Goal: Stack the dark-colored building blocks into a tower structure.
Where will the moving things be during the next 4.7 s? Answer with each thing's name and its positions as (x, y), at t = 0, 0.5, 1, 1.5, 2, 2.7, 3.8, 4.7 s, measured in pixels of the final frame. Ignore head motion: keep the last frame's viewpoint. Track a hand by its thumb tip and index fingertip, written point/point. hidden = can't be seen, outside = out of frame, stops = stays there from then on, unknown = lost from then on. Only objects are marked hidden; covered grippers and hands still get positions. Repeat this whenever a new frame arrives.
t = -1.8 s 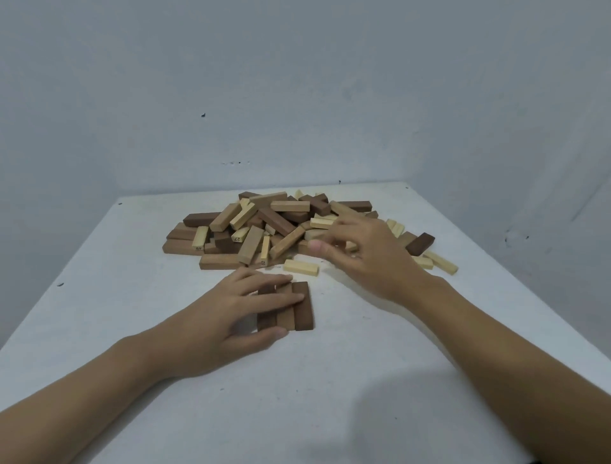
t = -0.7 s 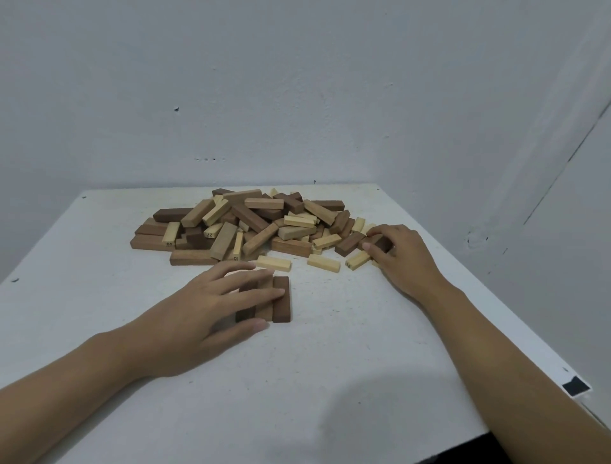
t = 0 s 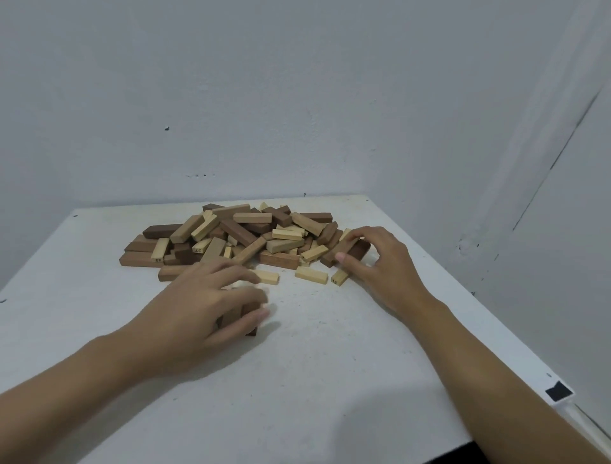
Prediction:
dark brown wooden block: (357, 252) (378, 247) (353, 243) (327, 238) (346, 314) (332, 322) (332, 322) (323, 320)
tan wooden block: (344, 248) (368, 236) (352, 219) (329, 227) (329, 316) (315, 324) (315, 324) (304, 323)
medium brown wooden block: (331, 256) (343, 249) (321, 237) (290, 261) (292, 314) (298, 324) (298, 320) (286, 328)
row of three brown and tan blocks: (241, 316) (241, 316) (241, 316) (241, 316) (241, 316) (241, 316) (241, 316) (224, 327)
left hand: (266, 309)/(267, 305) (339, 252)/(336, 244) (323, 241)/(321, 233) (293, 264)/(297, 254) (299, 317)/(304, 309) (309, 339)/(306, 323) (292, 294)/(293, 289) (253, 358)/(258, 307)
right hand: (339, 255)/(344, 244) (358, 234)/(375, 230) (356, 211)/(373, 213) (332, 226)/(345, 220) (333, 335)/(333, 294) (332, 289)/(338, 283) (328, 279)/(331, 273) (292, 355)/(281, 309)

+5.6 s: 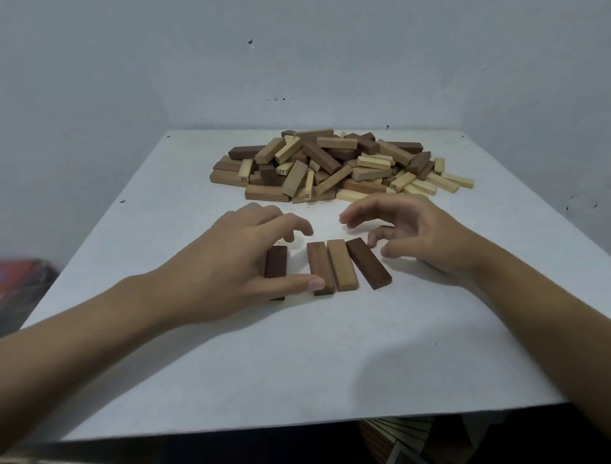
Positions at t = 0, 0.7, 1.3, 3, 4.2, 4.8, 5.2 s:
dark brown wooden block: (368, 263) (358, 271) (358, 282) (370, 297) (367, 297) stops
tan wooden block: (343, 265) (343, 265) (347, 267) (376, 278) (371, 278) stops
medium brown wooden block: (321, 267) (318, 270) (335, 248) (370, 262) stops
left hand: (320, 283)/(314, 240) (348, 294)/(325, 259) (342, 299)/(331, 266) (343, 292)/(357, 264) (341, 296)/(349, 267) (340, 296)/(350, 266) (346, 301)/(354, 268)
right hand: (386, 251)/(345, 224) (371, 263)/(342, 234) (381, 279)/(362, 233) (389, 301)/(378, 242) (378, 307)/(362, 246) (378, 309)/(363, 244) (372, 311)/(362, 264)

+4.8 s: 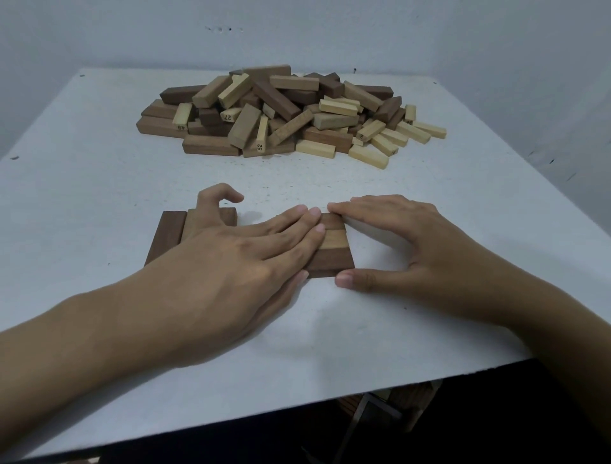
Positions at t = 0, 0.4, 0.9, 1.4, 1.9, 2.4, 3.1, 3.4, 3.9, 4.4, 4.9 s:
dark brown wooden block: (330, 261) (325, 262) (301, 236) (183, 234) (186, 251) (199, 245) (209, 231) (206, 230) stops
tan wooden block: (333, 239) (329, 240) (297, 210) (179, 208) (184, 226) (194, 220) (204, 209) (201, 208) stops
medium brown wooden block: (331, 222) (330, 223) (294, 192) (178, 189) (182, 204) (191, 200) (200, 191) (198, 190) (200, 192) (198, 191) (193, 192)
left hand: (298, 263)/(311, 228) (305, 268)/(316, 230) (286, 253)/(287, 180) (156, 251)/(168, 164) (169, 272)/(185, 192) (185, 273)/(191, 173) (200, 259)/(199, 170) (199, 257)/(200, 165) (201, 259)/(202, 163) (196, 264)/(197, 161) (158, 265)/(157, 169)
right hand: (342, 275)/(325, 202) (335, 278)/(325, 225) (316, 253)/(315, 191) (204, 249)/(204, 191) (203, 273)/(199, 206) (211, 269)/(210, 199) (218, 258)/(219, 190) (216, 256)/(218, 189) (218, 261)/(217, 188) (210, 251)/(222, 160) (206, 256)/(221, 168)

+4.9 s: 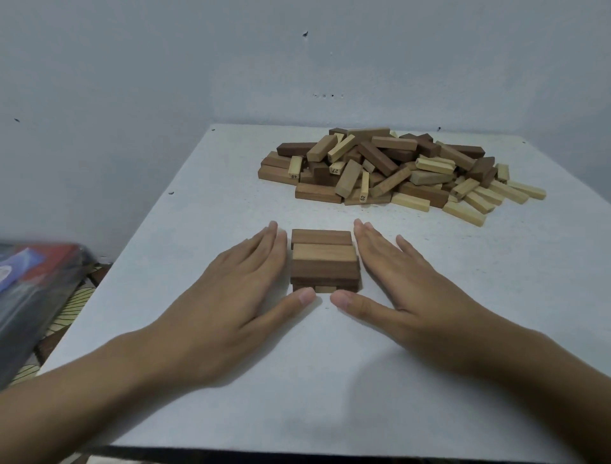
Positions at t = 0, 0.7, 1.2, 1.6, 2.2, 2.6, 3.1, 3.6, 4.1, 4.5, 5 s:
dark brown wooden block: (326, 271) (326, 270) (326, 271) (326, 270) (326, 271) (310, 271) (224, 263) (207, 265) stops
tan wooden block: (325, 252) (325, 252) (325, 252) (325, 251) (325, 252) (310, 252) (226, 244) (209, 244) stops
medium brown wooden block: (322, 236) (324, 236) (324, 237) (324, 236) (324, 237) (310, 237) (230, 229) (216, 230) stops
row of three brown and tan blocks: (325, 289) (325, 289) (325, 289) (325, 289) (329, 289) (315, 289) (230, 280) (208, 279) stops
reddish brown wooden block: (318, 193) (318, 193) (318, 193) (318, 193) (318, 193) (318, 193) (318, 193) (318, 193) (307, 191) (309, 196) (327, 216)
warm brown wooden block: (277, 174) (277, 174) (277, 174) (277, 174) (277, 174) (277, 174) (277, 174) (277, 174) (282, 176) (286, 179) (306, 221)
left hand: (308, 299)/(295, 215) (294, 281)/(295, 232) (298, 287)/(297, 232) (315, 308)/(303, 173) (325, 296)/(339, 193) (308, 296)/(327, 194) (218, 290)/(236, 195) (203, 290)/(220, 209) (262, 166)/(284, 159) (265, 173)/(270, 182) (302, 214)/(294, 230)
right hand: (334, 294)/(340, 216) (346, 275)/(344, 222) (342, 277)/(345, 219) (344, 305)/(355, 187) (346, 296)/(338, 204) (328, 294)/(324, 202) (243, 283)/(248, 199) (240, 284)/(241, 195) (322, 210)/(311, 191) (323, 216)/(316, 201) (354, 217)/(324, 215)

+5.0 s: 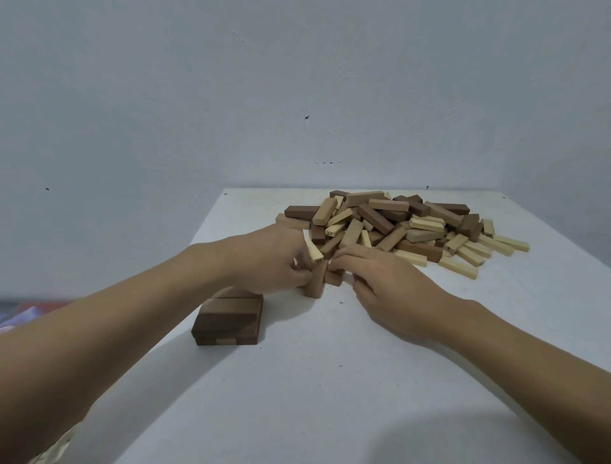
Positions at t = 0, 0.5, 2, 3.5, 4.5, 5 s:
reddish brown wooden block: (334, 274) (379, 291) (414, 339) (244, 291) (246, 302) (244, 302)
warm brown wooden block: (315, 279) (355, 284) (391, 340) (224, 292) (227, 302) (225, 302)
brown wooden block: hidden hidden (372, 340) (202, 291) (206, 302) (204, 302)
left hand: (312, 274)/(305, 289) (348, 289)/(345, 282) (406, 383)/(391, 306) (212, 325)/(225, 245) (212, 332)/(221, 259) (211, 335)/(220, 259)
right hand: (359, 274)/(331, 273) (411, 288)/(361, 277) (428, 383)/(388, 304) (223, 326)/(232, 262) (233, 337)/(238, 271) (232, 337)/(236, 272)

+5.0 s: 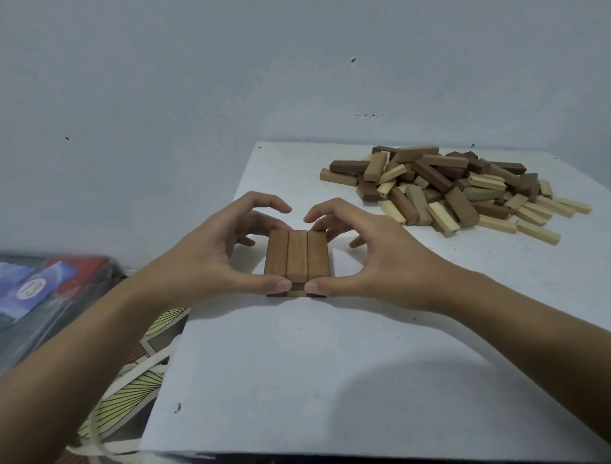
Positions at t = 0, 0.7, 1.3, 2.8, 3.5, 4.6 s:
grayish tan wooden block: (419, 205) (419, 205) (425, 202) (461, 248) (447, 250) (432, 254)
light brown wooden block: (461, 207) (462, 204) (463, 202) (467, 210) (463, 255) (450, 249)
chestnut wooden block: (403, 206) (403, 206) (416, 233) (428, 230) (402, 215) (402, 215)
left hand: (289, 286)/(287, 210) (390, 211)/(396, 191) (420, 235)/(414, 229) (444, 264)/(462, 230) (413, 257)/(448, 247) (427, 252)/(449, 251)
right hand: (308, 289)/(306, 223) (425, 215)/(426, 213) (473, 243)/(463, 245) (500, 232)/(483, 228) (492, 265)/(473, 260) (497, 246)/(462, 236)

